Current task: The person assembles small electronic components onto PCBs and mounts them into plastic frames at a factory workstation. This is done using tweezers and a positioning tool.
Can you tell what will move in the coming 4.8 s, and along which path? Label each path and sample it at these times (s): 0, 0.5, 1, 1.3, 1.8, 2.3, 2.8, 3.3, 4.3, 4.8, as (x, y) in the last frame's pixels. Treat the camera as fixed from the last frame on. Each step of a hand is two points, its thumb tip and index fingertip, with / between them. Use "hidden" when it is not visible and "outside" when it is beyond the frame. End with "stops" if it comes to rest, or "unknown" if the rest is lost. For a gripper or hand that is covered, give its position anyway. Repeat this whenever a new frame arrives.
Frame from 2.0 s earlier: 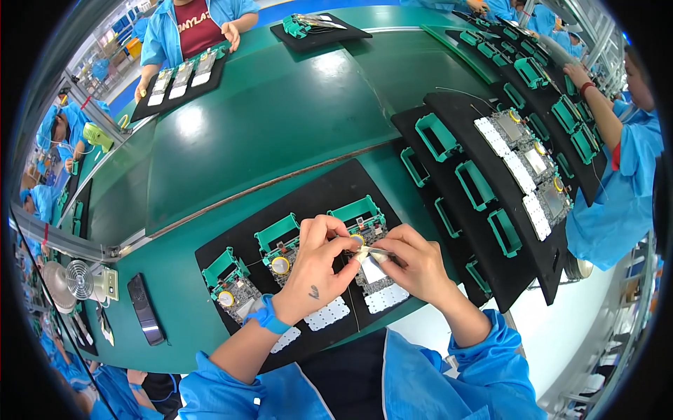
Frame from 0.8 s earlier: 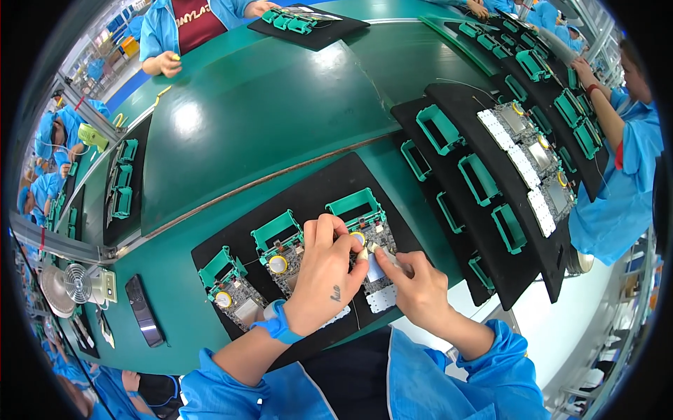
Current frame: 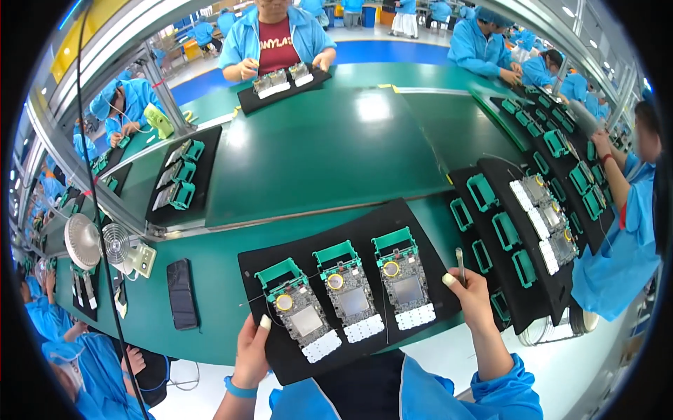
black foam tray: (345, 289) (328, 202) (314, 133) stops
black foam tray: (531, 223) (531, 223) (531, 227) (525, 227) (536, 239) (401, 271) (348, 291) stops
metal tweezers: (461, 266) (431, 220) (588, 272) (587, 279) (586, 291) (521, 280) (441, 291) (358, 292) (339, 286) (336, 297)
circuit board with green frame: (532, 190) (532, 190) (532, 190) (527, 190) (534, 193) (373, 239) (313, 287) (311, 292) (308, 309) (305, 306)
circuit board with green frame: (548, 217) (548, 217) (548, 217) (541, 220) (548, 221) (417, 257) (351, 266) stops
circuit board with green frame: (560, 249) (560, 249) (560, 249) (554, 251) (562, 253) (460, 282) (382, 269) stops
left hand: (266, 320)/(267, 305) (257, 216)/(261, 208) (294, 161)/(283, 148) (404, 192)/(407, 191) (494, 168)/(497, 172) (300, 277)/(295, 277) (287, 332)/(284, 324) (312, 314)/(300, 296) (288, 311)/(282, 304) (297, 317)/(295, 309)
right hand: (444, 276)/(445, 273) (427, 228)/(429, 219) (579, 278)/(588, 276) (566, 286)/(562, 300) (574, 294)/(584, 280) (505, 292)/(521, 257) (378, 292)/(372, 277) (361, 304)/(353, 286) (333, 300)/(328, 300) (332, 310)/(329, 297)

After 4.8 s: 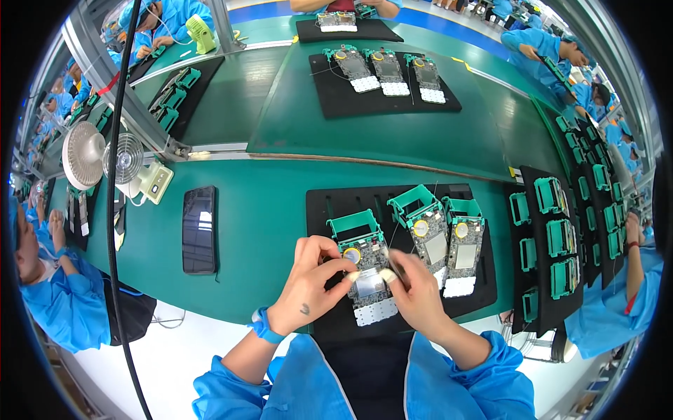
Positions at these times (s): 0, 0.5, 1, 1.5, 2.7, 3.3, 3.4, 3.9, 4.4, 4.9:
metal tweezers: (393, 262) (366, 274) (367, 270) (378, 255) (378, 278) (453, 246) (452, 246) (447, 244) (449, 258) (425, 270)
circuit board with green frame: (364, 268) (361, 268) (362, 268) (362, 267) (362, 263) (355, 250) stops
circuit board with green frame: (426, 233) (426, 233) (426, 233) (426, 233) (426, 233) (426, 233) (431, 232) (442, 267) (433, 263) (434, 261)
left hand: (349, 280)/(351, 270) (345, 277)/(354, 264) (345, 273)/(352, 262) (348, 273)/(351, 262) (351, 277)/(351, 267) (401, 255)/(388, 215) (403, 249)/(391, 215) (423, 267)/(429, 256) (416, 272)/(421, 264) (410, 272)/(421, 263)
right hand: (386, 277)/(385, 261) (376, 276)/(370, 266) (373, 278)/(372, 264) (381, 269)/(375, 251) (385, 289)/(365, 269) (455, 258)/(460, 238) (444, 245)/(447, 228) (447, 259)/(434, 260) (442, 268)/(444, 257) (431, 279)/(435, 262)

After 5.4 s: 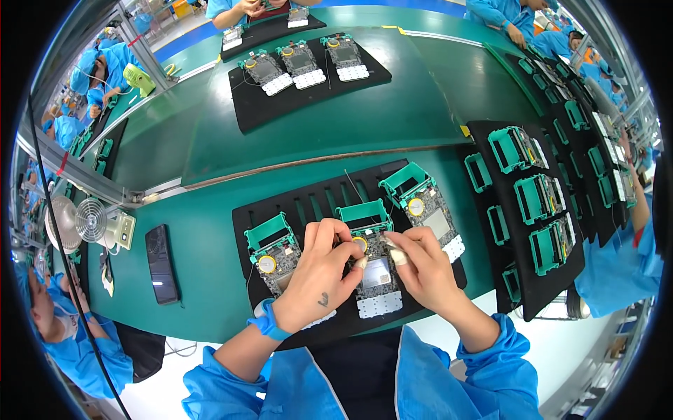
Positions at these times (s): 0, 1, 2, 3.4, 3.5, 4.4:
metal tweezers: (390, 245) (391, 267) (445, 215) (434, 234) (434, 235) (443, 240)
circuit board with green frame: (372, 259) (370, 255) (346, 235) stops
circuit board with green frame: (426, 211) (426, 211) (433, 243) (419, 270) (424, 268) (412, 258)
left hand: (357, 267)/(357, 257) (361, 269)/(356, 257) (406, 248)/(423, 237) (382, 277)/(400, 274) (385, 279)/(405, 272) (397, 263)/(403, 256)
right hand: (393, 260)/(389, 237) (399, 284)/(378, 259) (444, 227)/(432, 230) (431, 252)/(418, 252) (432, 251)/(420, 253) (432, 254)/(439, 238)

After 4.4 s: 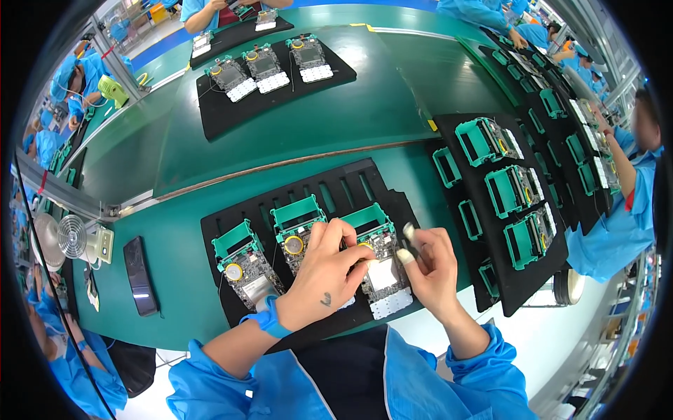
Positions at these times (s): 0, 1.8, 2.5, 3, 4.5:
black foam tray: (313, 252) (313, 252) (313, 252) (320, 254) (268, 74)
black foam tray: (505, 203) (505, 203) (505, 203) (505, 203) (489, 193)
metal tweezers: (412, 239) (408, 256) (413, 258) (431, 227) (571, 227)
circuit board with green frame: (379, 260) (373, 263) (305, 53) stops
left hand: (364, 266)/(370, 258) (365, 277)/(364, 267) (319, 276)/(317, 258) (229, 311)/(224, 297) (393, 263)/(397, 263)
right hand: (401, 255)/(407, 238) (418, 281)/(408, 253) (408, 268)/(416, 241) (422, 234)/(431, 228) (566, 237)/(565, 241)

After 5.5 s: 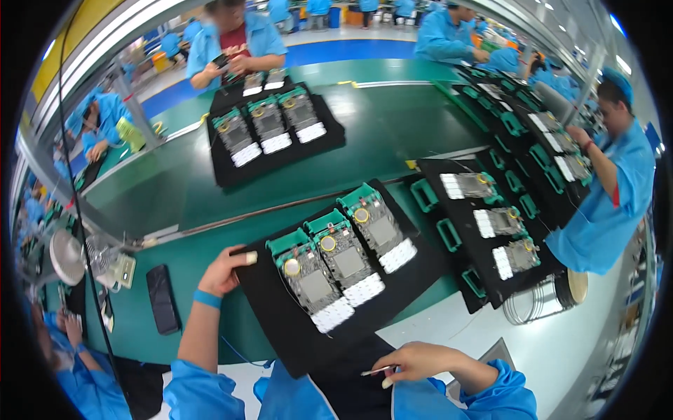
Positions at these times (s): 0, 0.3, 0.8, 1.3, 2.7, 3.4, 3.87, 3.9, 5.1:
metal tweezers: (379, 371) (362, 300) (310, 273) (310, 266) (304, 267) (300, 289) (306, 302) (306, 301) hidden
circuit board with green frame: (376, 226) (363, 230) stops
circuit board with green frame: (344, 257) (324, 250) (324, 250) (324, 250) (324, 250) (324, 250) (324, 250) (324, 250) (343, 266)
circuit board with green frame: (309, 281) (298, 276) (287, 301) (287, 299) (282, 296) (281, 296) (283, 297) (283, 297) (274, 291)
left hand: (249, 253)/(251, 248) (238, 268)/(236, 253) (273, 301)/(271, 277) (258, 300)/(256, 288) (273, 304)/(271, 296) (273, 304)/(269, 297) (274, 307)/(269, 300) (274, 307)/(269, 300) (322, 271)/(325, 255)
right hand: (385, 385)/(375, 373) (350, 307)/(348, 296) (304, 286)/(313, 296) (302, 279)/(303, 288) (312, 285)/(302, 265) (319, 306)/(293, 284) (323, 315)/(292, 298) (323, 316)/(292, 299) (356, 261)/(345, 262)

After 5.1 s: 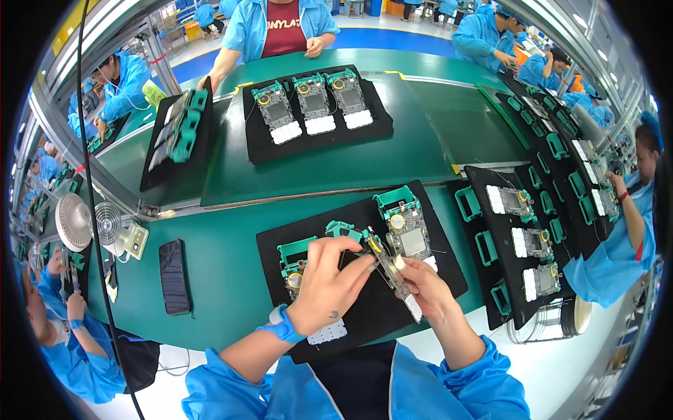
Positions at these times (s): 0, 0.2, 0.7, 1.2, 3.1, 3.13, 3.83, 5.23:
metal tweezers: hidden hidden (374, 279) (370, 274) (388, 285) (388, 286) (433, 226) (424, 260)
circuit board with green frame: (406, 226) (406, 226) (406, 226) (406, 226) (406, 226) (406, 226) (421, 236) (420, 254)
circuit board with green frame: (385, 268) (387, 271) (369, 270) stops
left hand: (363, 270)/(371, 256) (354, 274)/(362, 263) (353, 280)/(360, 270) (358, 281)/(362, 267) (358, 283)/(356, 274) (358, 283)/(356, 274) (395, 251)/(403, 235) (401, 261)/(410, 254)
right hand: (395, 262)/(382, 261) (398, 261)/(388, 259) (381, 281)/(377, 264) (377, 283)/(375, 269) (396, 301)/(375, 279) (396, 300)/(374, 279) (430, 238)/(422, 238) (426, 266)/(428, 251)

